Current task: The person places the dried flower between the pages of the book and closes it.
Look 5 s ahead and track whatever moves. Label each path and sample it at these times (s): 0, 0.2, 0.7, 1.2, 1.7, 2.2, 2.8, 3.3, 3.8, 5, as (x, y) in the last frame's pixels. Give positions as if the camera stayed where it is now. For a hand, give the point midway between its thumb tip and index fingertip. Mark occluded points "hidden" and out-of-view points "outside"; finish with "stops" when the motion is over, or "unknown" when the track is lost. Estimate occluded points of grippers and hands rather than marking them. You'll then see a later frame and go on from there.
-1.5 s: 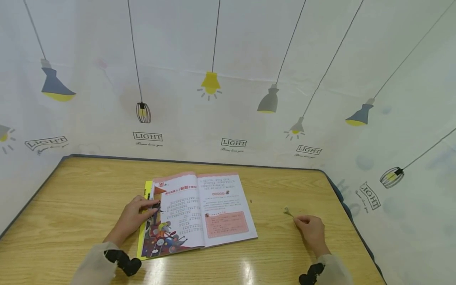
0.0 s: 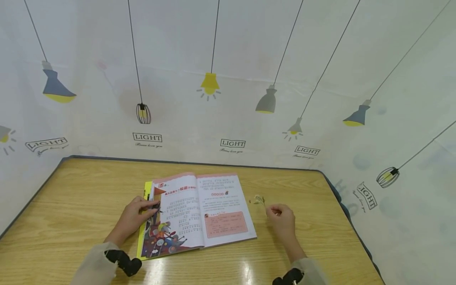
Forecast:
dried flower sprig: (261, 201) (254, 200) (236, 200) (226, 202) stops
left hand: (162, 202) (162, 201) (162, 202) (161, 202) (162, 201) (162, 202) (162, 201) (162, 202) (156, 203) (153, 208)
right hand: (267, 206) (260, 205) (242, 205) (233, 205) (230, 206) (233, 204) (243, 201) stops

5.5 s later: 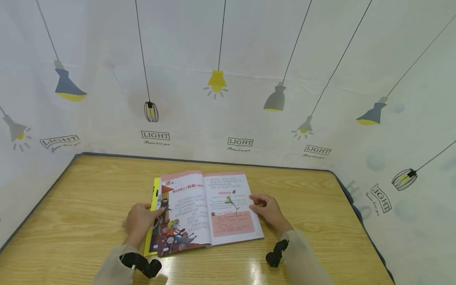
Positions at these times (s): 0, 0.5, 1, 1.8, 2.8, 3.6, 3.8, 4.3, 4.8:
yellow-covered children's book: (207, 210) (209, 209) (209, 207) (209, 206) (210, 204) (214, 203) (218, 203) (226, 203) (229, 203)
left hand: (162, 205) (162, 200) (162, 194) (169, 195) (166, 192) (186, 186) (193, 186) (210, 184) (223, 184)

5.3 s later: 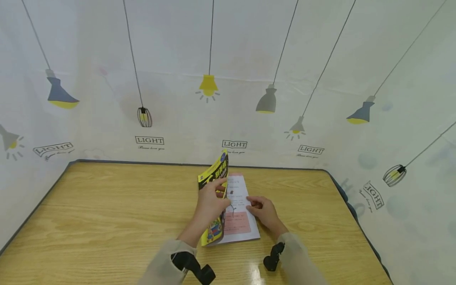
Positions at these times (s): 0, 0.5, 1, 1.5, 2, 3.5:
left hand: (229, 188) (234, 189) (235, 190) (244, 190) (240, 204) (216, 215)
right hand: (247, 199) (245, 182) (233, 169) (236, 172) (243, 178) (245, 195)

